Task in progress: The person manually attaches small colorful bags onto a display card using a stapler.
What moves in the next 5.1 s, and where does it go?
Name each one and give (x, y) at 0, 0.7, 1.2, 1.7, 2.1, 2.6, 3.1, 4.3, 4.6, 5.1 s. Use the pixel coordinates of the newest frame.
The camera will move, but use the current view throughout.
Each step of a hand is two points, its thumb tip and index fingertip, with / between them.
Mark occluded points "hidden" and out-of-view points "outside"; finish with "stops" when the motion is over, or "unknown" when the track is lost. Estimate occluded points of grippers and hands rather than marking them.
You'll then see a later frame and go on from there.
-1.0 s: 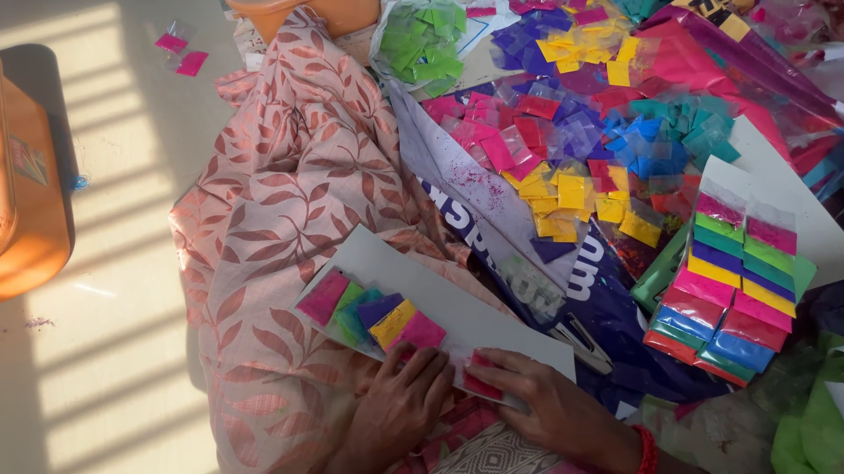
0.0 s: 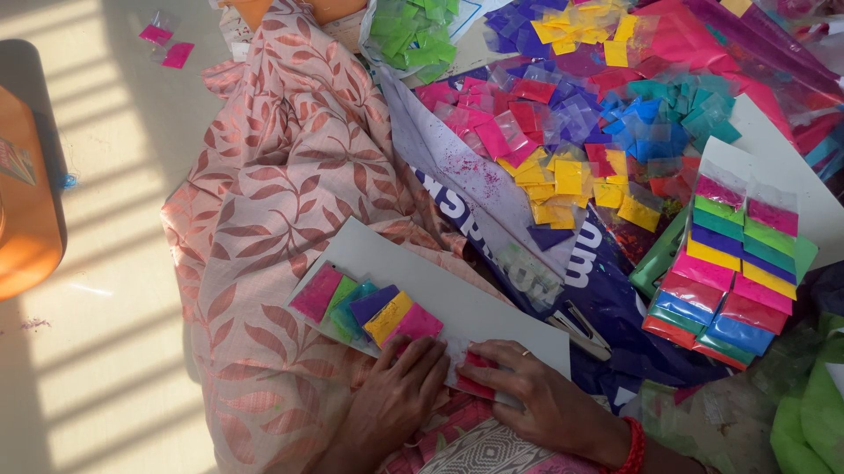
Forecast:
white display card with a row of colorful bags: (425, 309) (425, 310) (426, 310) (421, 310) (422, 307) (444, 320) (449, 304) (460, 293) stops
small red powder bag: (475, 374) (474, 374) (473, 375) (475, 373) (481, 370) (494, 347) (503, 332) (516, 301) (519, 300) (515, 306)
metal stapler: (580, 332) (580, 332) (580, 332) (580, 332) (580, 332) hidden hidden (517, 348) (504, 338) (496, 338)
left hand: (445, 393)/(444, 356) (446, 395)/(445, 359) (444, 400)/(447, 362) (443, 394)/(442, 357) (438, 383)/(440, 352) (453, 372)/(453, 337) (475, 366)/(463, 329) (493, 341)/(480, 319) stops
right hand: (495, 408)/(460, 368) (494, 408)/(461, 364) (496, 405)/(458, 357) (495, 404)/(461, 359) (494, 408)/(465, 363) (581, 332)/(580, 300) (578, 339)/(578, 306) (538, 372)/(529, 310) (537, 356)/(523, 308) (531, 349)/(522, 317)

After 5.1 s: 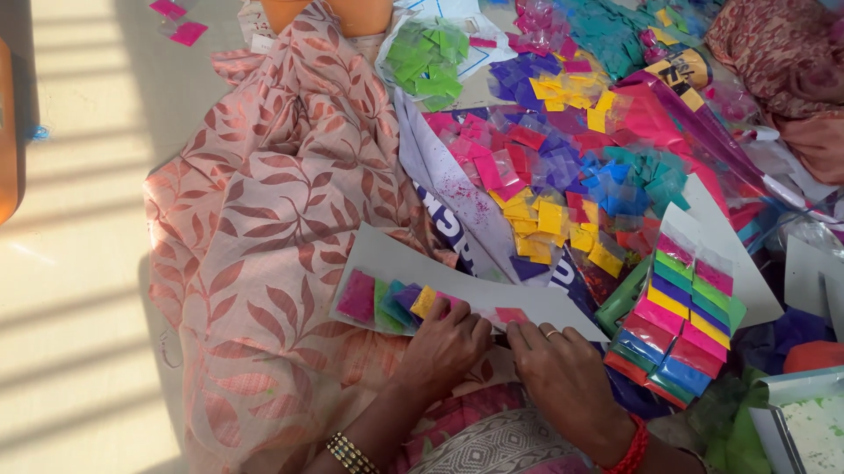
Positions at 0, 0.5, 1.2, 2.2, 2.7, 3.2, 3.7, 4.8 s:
white display card with a row of colorful bags: (459, 295) (469, 297) (474, 299) (470, 301) (464, 299) (463, 311) (462, 327) (456, 333)
small red powder bag: (509, 319) (520, 316) (529, 313) (523, 309) (522, 303) (510, 349) (497, 366) (477, 375)
metal stapler: (502, 340) hidden hidden hidden (528, 336) (617, 324) hidden (610, 343)
left hand: (482, 346)/(475, 332) (494, 354)/(485, 339) (509, 357)/(496, 337) (503, 357)/(496, 340) (499, 346)/(493, 330) (491, 382)/(467, 362) (475, 389)/(467, 357) (451, 392)/(450, 363)
right hand: (524, 357)/(519, 327) (527, 352)/(524, 332) (533, 354)/(528, 324) (533, 346)/(531, 333) (537, 351)/(539, 313) (603, 334)/(633, 311) (562, 358)/(585, 348) (571, 336)/(562, 310)

